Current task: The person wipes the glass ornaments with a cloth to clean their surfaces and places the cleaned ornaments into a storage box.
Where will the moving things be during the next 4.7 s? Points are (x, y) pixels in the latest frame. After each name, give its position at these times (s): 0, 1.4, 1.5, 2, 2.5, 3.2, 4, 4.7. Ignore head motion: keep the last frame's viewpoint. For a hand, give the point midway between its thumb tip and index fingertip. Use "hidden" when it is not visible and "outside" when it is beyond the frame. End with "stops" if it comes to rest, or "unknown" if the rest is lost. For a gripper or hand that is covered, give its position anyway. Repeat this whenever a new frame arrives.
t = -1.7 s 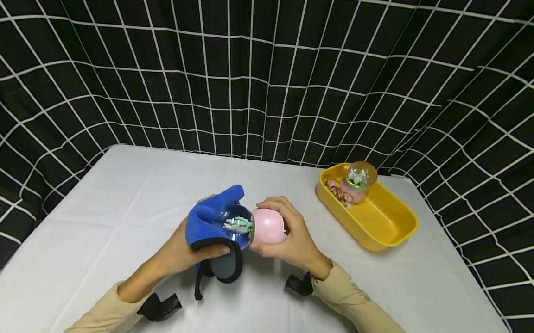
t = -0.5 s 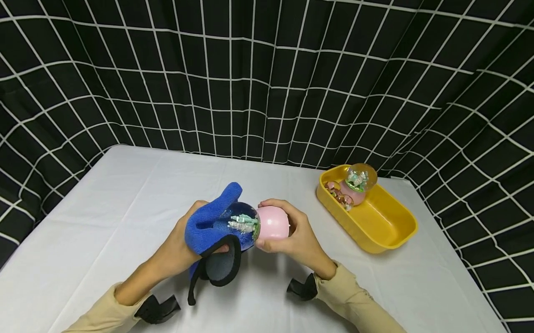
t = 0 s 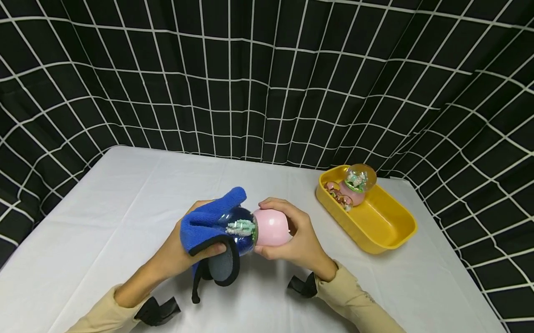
glass snow globe with pink base: (255, 228) (250, 235) (249, 237) (249, 238) (248, 238) (253, 231) (253, 228) (247, 235)
right hand: (263, 228) (259, 235) (259, 237) (258, 238) (256, 240) (263, 233) (263, 226) (260, 233)

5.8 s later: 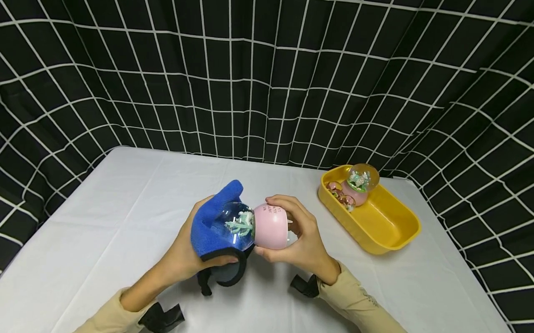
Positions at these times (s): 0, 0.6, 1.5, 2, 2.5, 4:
glass snow globe with pink base: (253, 226) (253, 233) (246, 242) (244, 249) (243, 249) (250, 236)
blue and gray cleaning cloth: (210, 232) (208, 239) (216, 240) (216, 249) (208, 247) (217, 243)
left hand: (234, 228) (234, 232) (241, 235) (239, 244) (235, 236) (242, 241)
right hand: (266, 226) (266, 231) (257, 241) (253, 255) (256, 253) (261, 229)

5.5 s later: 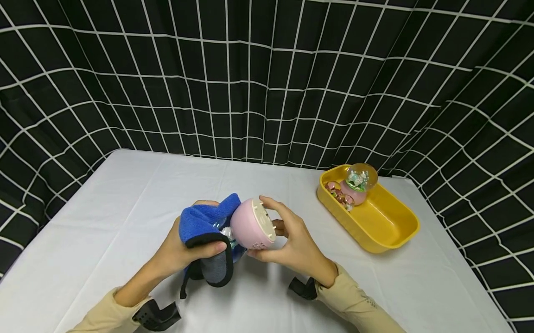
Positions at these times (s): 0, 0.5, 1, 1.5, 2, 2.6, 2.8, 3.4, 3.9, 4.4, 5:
glass snow globe with pink base: (243, 229) (250, 237) (247, 248) (246, 224) (252, 222) (249, 223) (247, 231) (248, 242) (247, 242) (245, 256) (244, 256)
blue and gray cleaning cloth: (206, 235) (214, 241) (209, 246) (210, 238) (216, 241) (200, 225) (208, 231) (204, 239) (209, 237) (212, 246) (210, 242)
left hand: (231, 228) (239, 235) (234, 236) (236, 235) (235, 229) (219, 214) (227, 219) (225, 225) (232, 228) (236, 239) (230, 229)
right hand: (259, 227) (257, 233) (256, 242) (257, 229) (250, 229) (256, 233) (253, 238) (252, 247) (251, 249) (246, 260) (248, 256)

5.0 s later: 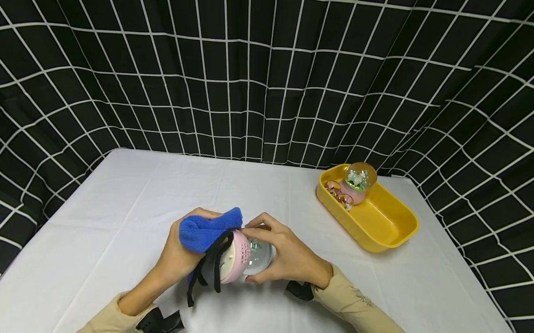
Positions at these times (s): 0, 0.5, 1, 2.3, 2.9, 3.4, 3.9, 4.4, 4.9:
glass snow globe with pink base: (244, 255) (243, 237) (251, 229) (249, 243) (249, 240) (248, 246) (247, 242) (245, 229) (249, 229)
blue and gray cleaning cloth: (209, 241) (196, 222) hidden (215, 237) (219, 239) (212, 238) (208, 235) (203, 233) (209, 237)
left hand: (229, 228) (207, 206) unknown
right hand: (247, 255) (254, 240) (262, 231) (253, 244) (254, 243) (252, 250) (255, 246) (261, 228) (259, 229)

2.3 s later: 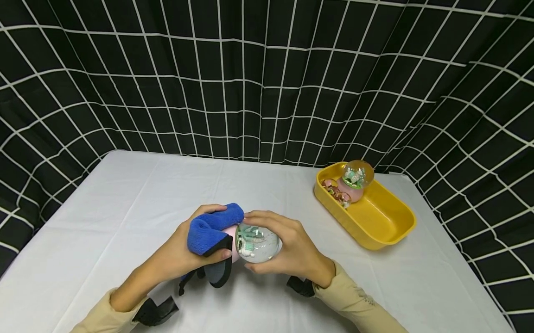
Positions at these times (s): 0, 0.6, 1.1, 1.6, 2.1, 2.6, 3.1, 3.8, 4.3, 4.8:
glass snow globe with pink base: (245, 242) (246, 240) (244, 245) (243, 242) (241, 229) (245, 229) (241, 236) (244, 229) (242, 237) (243, 230)
blue and gray cleaning cloth: (211, 238) (216, 239) (208, 239) (204, 236) (199, 233) (205, 237) (210, 238) (201, 231) stops
left hand: (234, 230) (232, 231) (227, 226) (230, 227) (223, 226) (227, 230) (231, 234) (225, 223) (218, 221) (227, 230)
right hand: (250, 244) (251, 243) (248, 250) (251, 245) (258, 227) (255, 228) (251, 236) (258, 228) (256, 238) (261, 229)

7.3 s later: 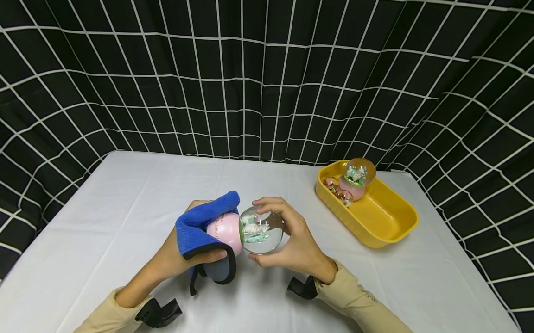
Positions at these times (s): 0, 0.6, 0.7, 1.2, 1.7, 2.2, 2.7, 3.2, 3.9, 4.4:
glass snow globe with pink base: (244, 232) (244, 239) (243, 240) (242, 239) (242, 237) (242, 229) (246, 234) (246, 233) (238, 250) (241, 252)
right hand: (259, 235) (254, 244) (252, 245) (252, 248) (256, 240) (257, 229) (256, 233) (254, 234) (250, 254) (252, 255)

